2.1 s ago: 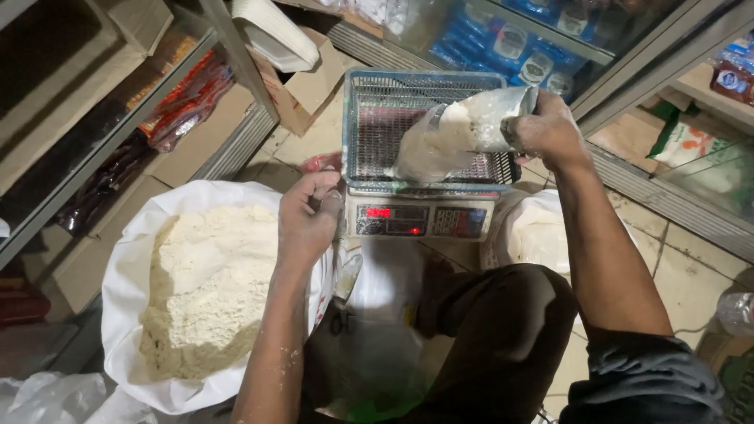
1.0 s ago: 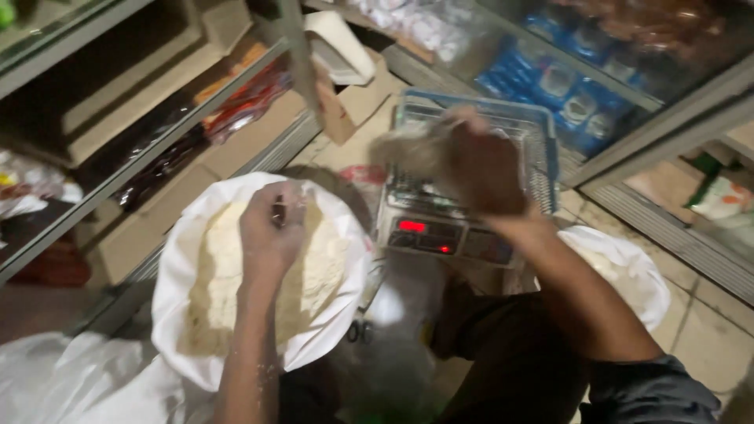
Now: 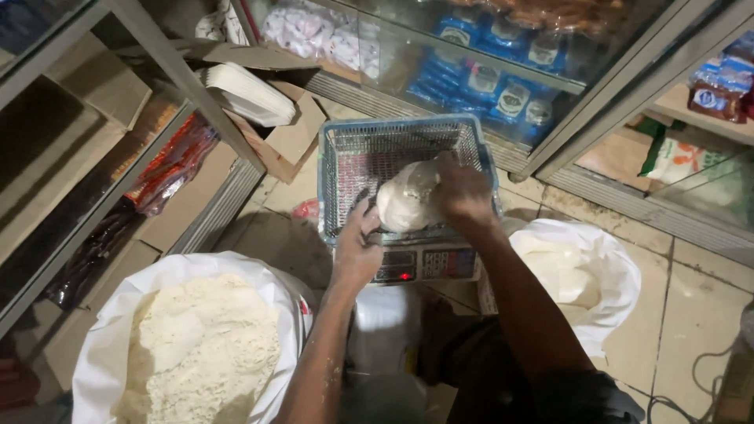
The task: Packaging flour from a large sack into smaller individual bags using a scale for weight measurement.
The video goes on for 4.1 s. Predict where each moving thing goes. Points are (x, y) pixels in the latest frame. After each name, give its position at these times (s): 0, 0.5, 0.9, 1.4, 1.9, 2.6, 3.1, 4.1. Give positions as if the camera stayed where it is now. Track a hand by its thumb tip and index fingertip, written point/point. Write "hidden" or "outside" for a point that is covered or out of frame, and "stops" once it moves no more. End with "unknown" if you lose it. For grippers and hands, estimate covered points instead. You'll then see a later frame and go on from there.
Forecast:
metal flour scoop: (422, 184) (444, 170) (449, 171) (435, 179) (431, 179) (454, 172) (386, 191) (441, 153)
left hand: (373, 237)/(359, 196) (345, 244)/(329, 209) (340, 250)/(323, 210) (389, 258)/(371, 212) (387, 259)/(363, 207) (333, 261)/(309, 220) (253, 283)/(217, 250) (293, 234)/(279, 212)
right hand: (439, 187)/(441, 171) (450, 184)/(458, 162) (466, 179)/(470, 162) (447, 181)/(448, 165) (438, 186)/(440, 170) (472, 181)/(473, 169) (398, 184)/(399, 173) (456, 150)/(473, 128)

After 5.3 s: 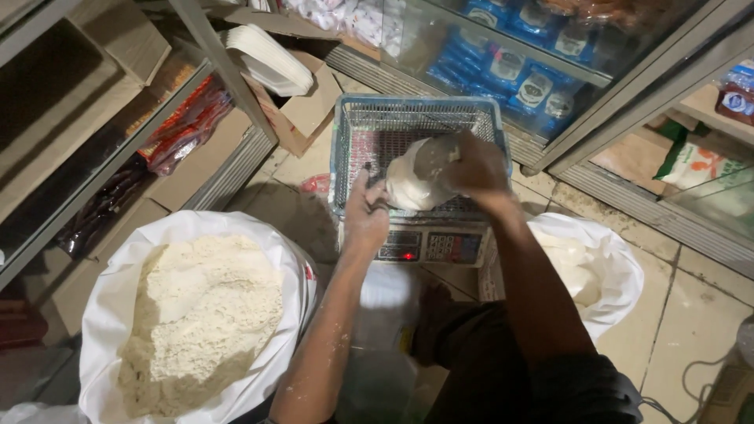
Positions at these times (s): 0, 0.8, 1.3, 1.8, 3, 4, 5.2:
metal flour scoop: (436, 159) (460, 155) (477, 142) (251, 241) (433, 158) (468, 150) (466, 146)
small clear plastic bag of flour: (410, 184) (414, 180) (414, 180) (414, 180) (414, 182) (418, 177) (433, 175)
left hand: (381, 205)/(365, 172) (347, 225)/(330, 191) (339, 227)/(320, 190) (213, 271)/(209, 260) (388, 186)/(386, 169) (358, 205)/(352, 174) (423, 195)/(429, 169)
right hand: (449, 164)/(449, 144) (471, 161)/(478, 147) (482, 144)/(495, 138) (298, 211)/(299, 213) (450, 164)/(450, 141) (484, 160)/(487, 142) (501, 146)/(488, 149)

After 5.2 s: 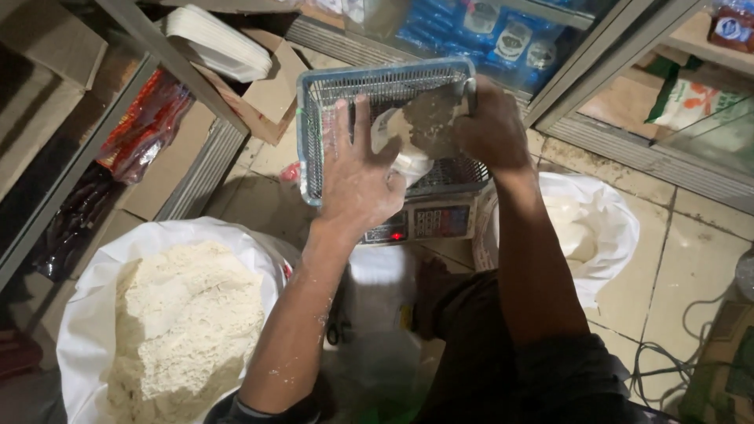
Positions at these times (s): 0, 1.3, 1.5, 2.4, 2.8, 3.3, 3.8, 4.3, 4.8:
metal flour scoop: (432, 118) (412, 111) (323, 151) (199, 299) (193, 311) stops
small clear plastic bag of flour: (404, 153) (391, 157) (391, 157) (391, 157) (391, 157) (395, 159) (390, 154) (386, 155) (388, 161)
left hand: (394, 177)/(398, 148) (296, 179)/(298, 144) (212, 200)/(211, 188) (146, 198)/(119, 182) (303, 123)/(307, 122) (395, 126)/(379, 133) (348, 122)/(359, 114) (344, 114)/(357, 124) (345, 104)/(341, 88)
right hand: (472, 112)/(458, 117) (446, 117)/(432, 114) (353, 143)/(352, 129) (202, 277)/(208, 284) (411, 84)/(424, 92) (424, 126)/(416, 143) (406, 111)/(404, 88) (429, 86)/(423, 81) (387, 135)/(384, 124)

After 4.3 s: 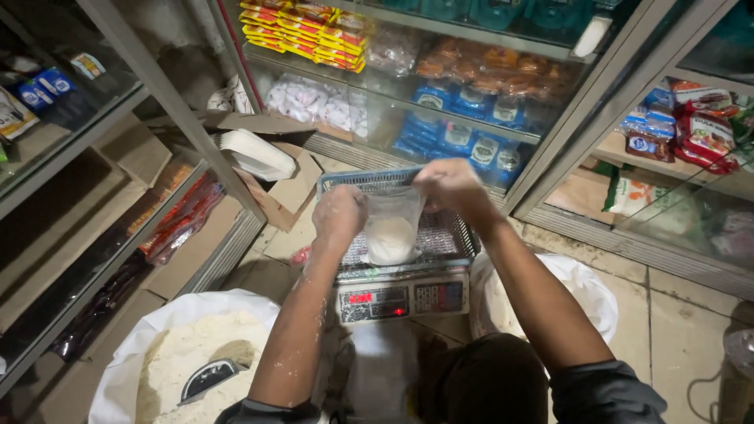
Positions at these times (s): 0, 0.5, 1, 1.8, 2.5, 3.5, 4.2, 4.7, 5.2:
left hand: (356, 203)/(366, 210) (359, 196)/(356, 184) (397, 215)/(385, 217) (392, 237)/(389, 230) (392, 235)/(393, 229) (423, 244)/(405, 218) (411, 237)/(405, 239) (416, 235)/(406, 232) (419, 239)/(405, 231)
right hand: (421, 182)/(416, 179) (391, 218)/(388, 210) (415, 176)/(411, 169) (393, 246)/(403, 227) (393, 242)/(395, 231) (385, 222)/(387, 213) (396, 231)/(378, 217) (397, 231)/(385, 232) (380, 235)/(382, 227)

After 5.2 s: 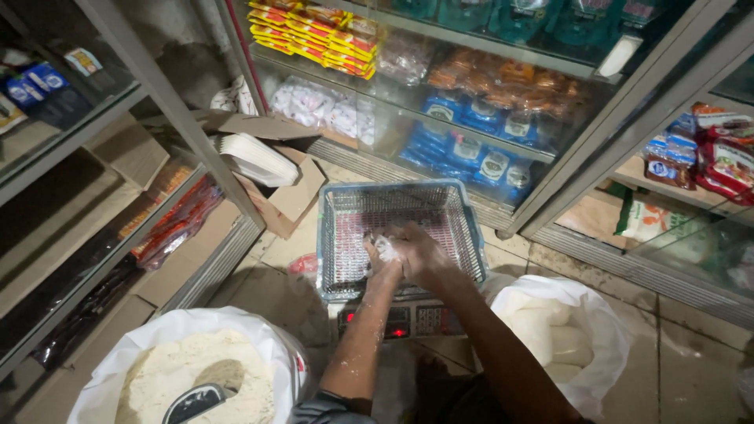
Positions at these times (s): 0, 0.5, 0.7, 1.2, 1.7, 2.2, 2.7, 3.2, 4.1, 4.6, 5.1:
small clear plastic bag of flour: (388, 252) (395, 254) (397, 256) (392, 252) (392, 250) (407, 250) (402, 239) (395, 251) (384, 272) (384, 260) (387, 260)
left hand: (420, 256)/(406, 246) (364, 247)/(378, 239) (375, 253)/(379, 243) (404, 254)/(392, 248) (402, 251)/(400, 254) (412, 246)/(406, 243) (415, 245)/(406, 225) (408, 237)/(401, 224) (410, 262)/(397, 250) (393, 249)/(381, 241) (390, 249)/(373, 252)
right hand: (380, 253)/(383, 244) (408, 255)/(401, 256) (408, 262)/(404, 259) (382, 252)/(379, 246) (389, 248)/(387, 249) (402, 224)/(396, 221) (399, 246)/(397, 248) (390, 316)/(382, 308) (386, 215)/(379, 210) (396, 243)/(390, 242) (385, 250)/(395, 247)

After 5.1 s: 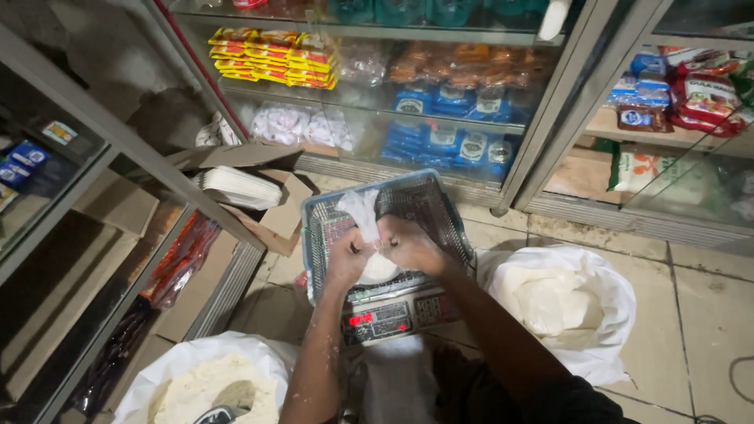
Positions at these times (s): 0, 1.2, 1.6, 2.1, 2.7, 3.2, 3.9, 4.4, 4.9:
small clear plastic bag of flour: (375, 254) (371, 231) (383, 260) (375, 263) (404, 274) (384, 249) (397, 260) stops
left hand: (375, 243)/(360, 248) (398, 228)/(377, 216) (386, 245)/(384, 236) (371, 248)/(371, 247) (373, 207)/(377, 216) (367, 212)/(372, 214) (388, 232)/(389, 224) (391, 238)/(387, 223) (397, 246)/(388, 226)
right hand: (371, 245)/(381, 241) (383, 191)/(374, 188) (397, 243)/(396, 247) (406, 230)/(403, 227) (396, 221)/(397, 221) (366, 219)/(366, 215) (386, 237)/(384, 215) (395, 238)/(396, 221) (397, 242)/(395, 231)

